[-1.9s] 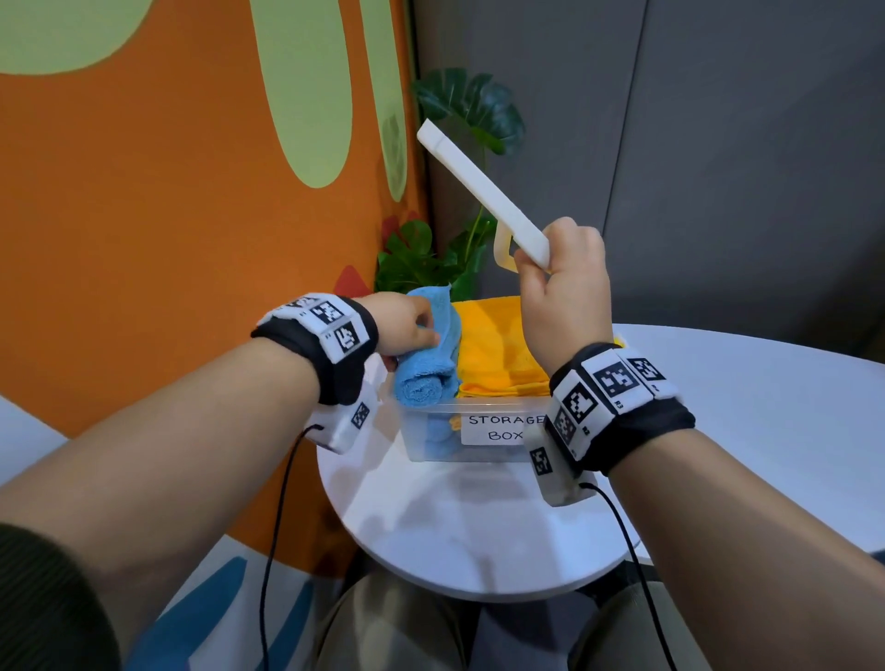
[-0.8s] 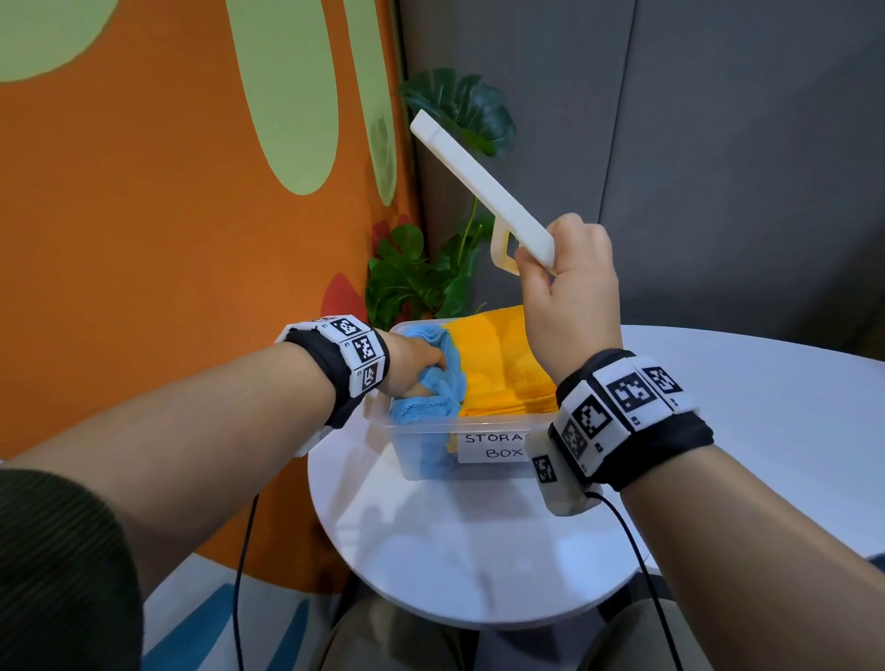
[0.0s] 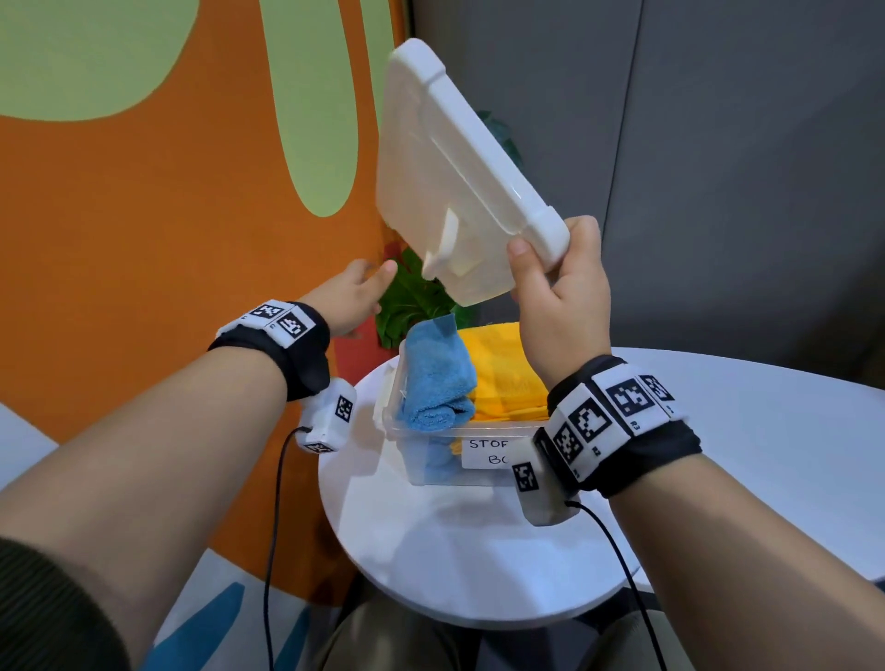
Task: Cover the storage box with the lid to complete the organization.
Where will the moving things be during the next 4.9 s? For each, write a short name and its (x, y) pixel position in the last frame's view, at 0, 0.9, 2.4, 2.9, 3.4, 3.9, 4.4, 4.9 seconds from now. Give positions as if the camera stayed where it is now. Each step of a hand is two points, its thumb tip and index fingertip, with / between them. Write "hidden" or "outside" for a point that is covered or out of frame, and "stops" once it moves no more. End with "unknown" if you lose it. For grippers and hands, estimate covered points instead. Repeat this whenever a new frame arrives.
white plastic lid with handle: (454, 180) (371, 193) (298, 323) (304, 372) (312, 428) (329, 421) (325, 423) (339, 469)
blue microfiber towel: (437, 374) (437, 374) (417, 381) (417, 385) (422, 386) (415, 386) (414, 387) (421, 384)
left hand: (396, 261)/(377, 262) (299, 224)/(313, 267) (286, 329)/(259, 343) unknown
right hand: (518, 238)/(539, 253) (471, 298)/(520, 292) (413, 378)/(426, 385) (411, 382)/(431, 377) (408, 319)/(413, 320) (440, 341)/(441, 341) (448, 372)/(464, 390) (457, 367)/(466, 350)

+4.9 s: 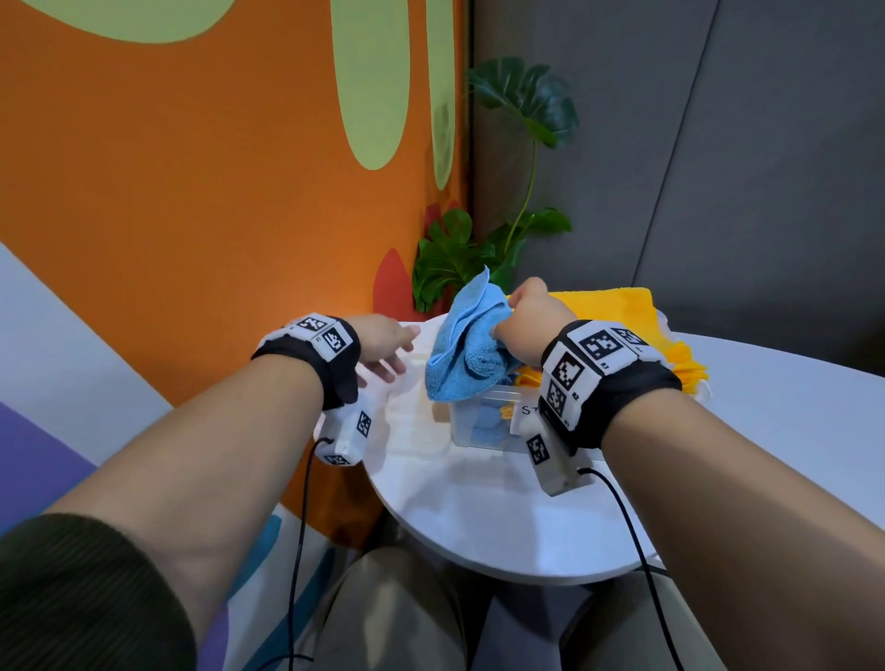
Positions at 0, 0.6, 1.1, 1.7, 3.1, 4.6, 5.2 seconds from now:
blue microfiber towel: (469, 342) (477, 345) (469, 345) (465, 327) (530, 318) (554, 329) (555, 329)
left hand: (419, 321)/(413, 352) (468, 344)/(460, 342) (436, 320)/(430, 335) (383, 265)/(381, 267) (503, 303)/(478, 307) (517, 336)/(506, 320) (536, 365)/(514, 335)
right hand: (506, 328)/(516, 312) (497, 352)/(523, 358) (556, 317)/(564, 335) (574, 329)/(581, 342) (592, 293)/(605, 295) (602, 304)/(630, 341) (617, 329)/(629, 320)

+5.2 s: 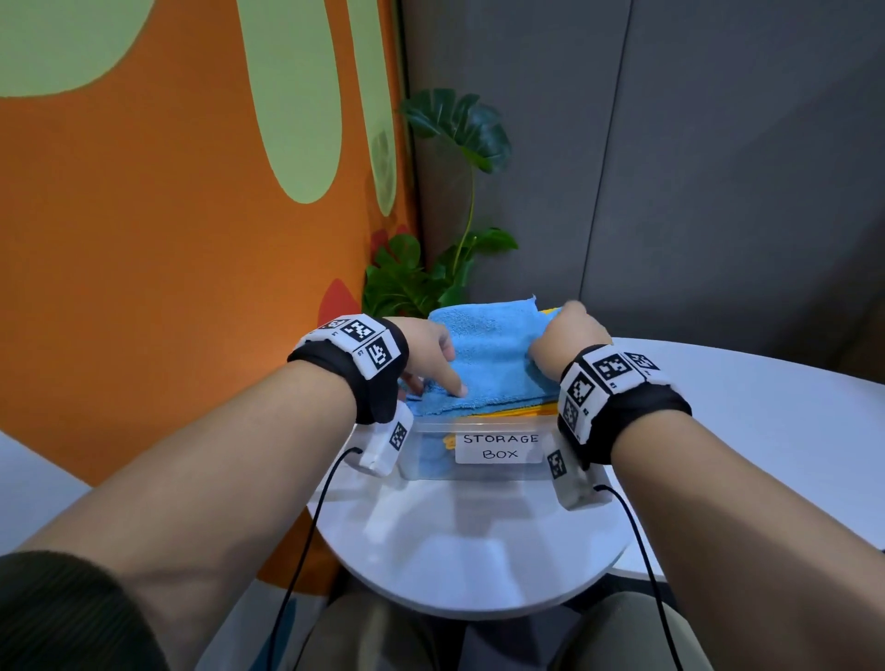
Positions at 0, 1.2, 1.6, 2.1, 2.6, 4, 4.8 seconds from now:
blue microfiber towel: (488, 356) (509, 358) (506, 360) (497, 364) (491, 360) (498, 355) (495, 362)
left hand: (471, 393)/(451, 363) (470, 409)/(463, 392) (465, 408)/(448, 397) (451, 322)/(452, 312) (430, 322)/(418, 329) (448, 347)/(431, 343) (518, 313)/(516, 323)
right hand: (548, 350)/(557, 341) (575, 351)/(592, 331) (578, 360)/(586, 362) (565, 363)/(579, 374) (563, 345)/(583, 359) (572, 364)/(590, 371) (555, 299)/(550, 308)

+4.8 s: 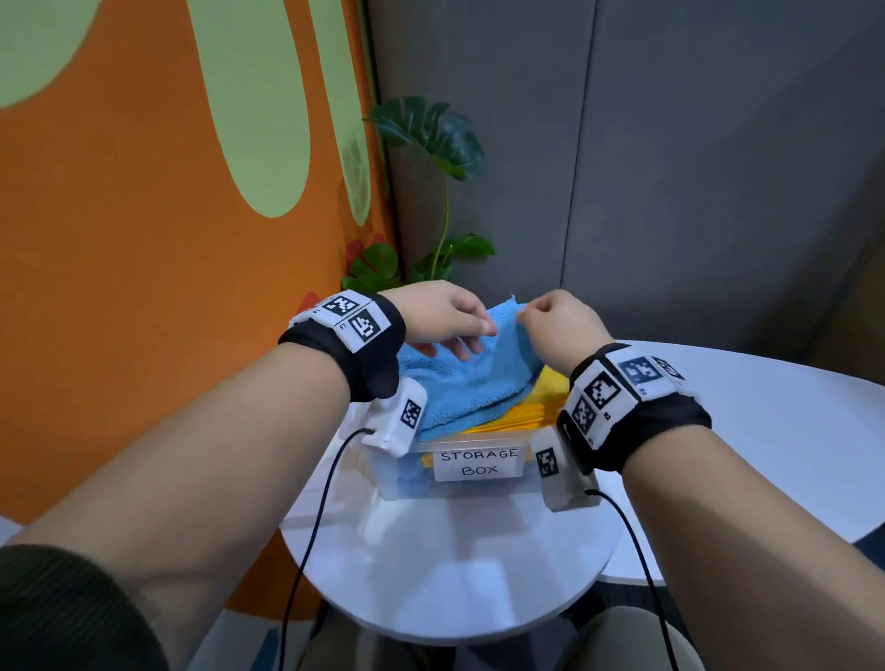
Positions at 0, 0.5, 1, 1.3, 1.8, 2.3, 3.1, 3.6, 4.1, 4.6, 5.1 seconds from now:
blue microfiber towel: (470, 376) (458, 367) (452, 367) (437, 377) (426, 352) (408, 336) (422, 351) (417, 357) (427, 391) (430, 299) (446, 302)
left hand: (491, 327)/(490, 336) (469, 324)/(466, 331) (443, 315)/(452, 320) (453, 325)/(449, 311) (385, 260)/(422, 231) (309, 258)/(337, 222) (302, 263)/(306, 239) (308, 262)/(330, 240) (384, 275)/(402, 252) (316, 284)/(326, 305) (387, 314)/(391, 315)
right hand: (528, 311)/(524, 320) (493, 314)/(486, 303) (477, 331)/(482, 303) (472, 330)/(467, 299) (438, 314)/(448, 296) (471, 289)/(508, 309) (485, 254)/(531, 288) (514, 266)/(518, 289) (416, 327)/(446, 320) (435, 216)/(468, 252) (502, 217)/(510, 253)

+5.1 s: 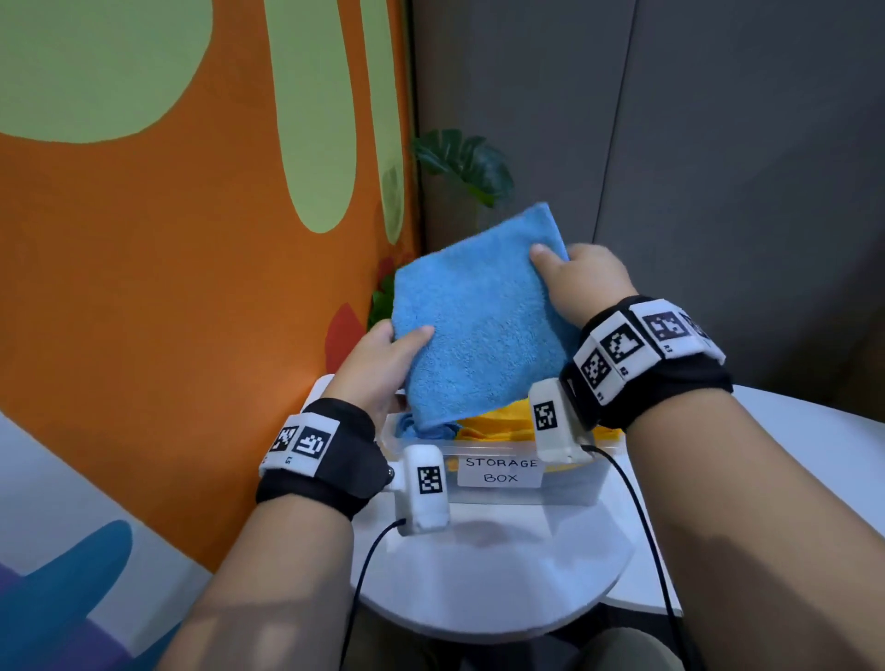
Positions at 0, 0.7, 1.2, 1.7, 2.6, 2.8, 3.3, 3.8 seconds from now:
blue microfiber towel: (481, 318) (519, 384) (516, 387) (509, 398) (512, 407) stops
left hand: (428, 325)/(430, 326) (477, 398)/(468, 375) (479, 387)/(473, 364) (477, 429)/(492, 375) (485, 459)/(499, 399) (481, 451)/(497, 394) (474, 439)/(492, 391) (473, 446)/(492, 391)
right hand: (537, 245)/(542, 278) (577, 358)/(594, 360) (567, 369)/(581, 335) (574, 426)/(574, 399) (547, 443)/(536, 395) (544, 421)/(550, 390) (591, 383)/(587, 366) (577, 405)/(559, 382)

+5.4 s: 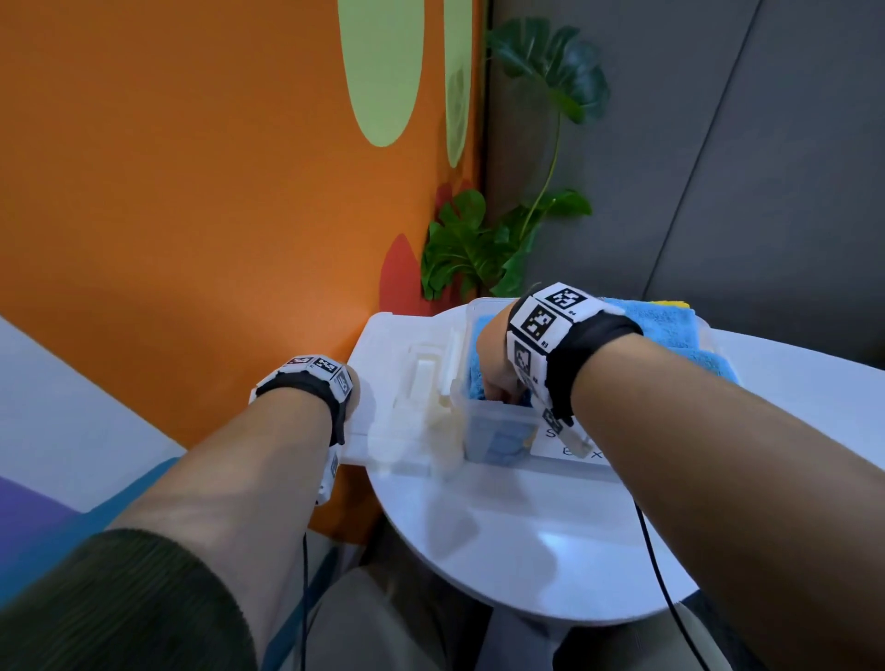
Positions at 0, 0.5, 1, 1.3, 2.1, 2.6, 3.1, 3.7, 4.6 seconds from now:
white plastic lid with handle: hidden hidden (423, 216) (539, 170) (641, 327) (605, 363) (603, 366) (608, 369) (602, 362)

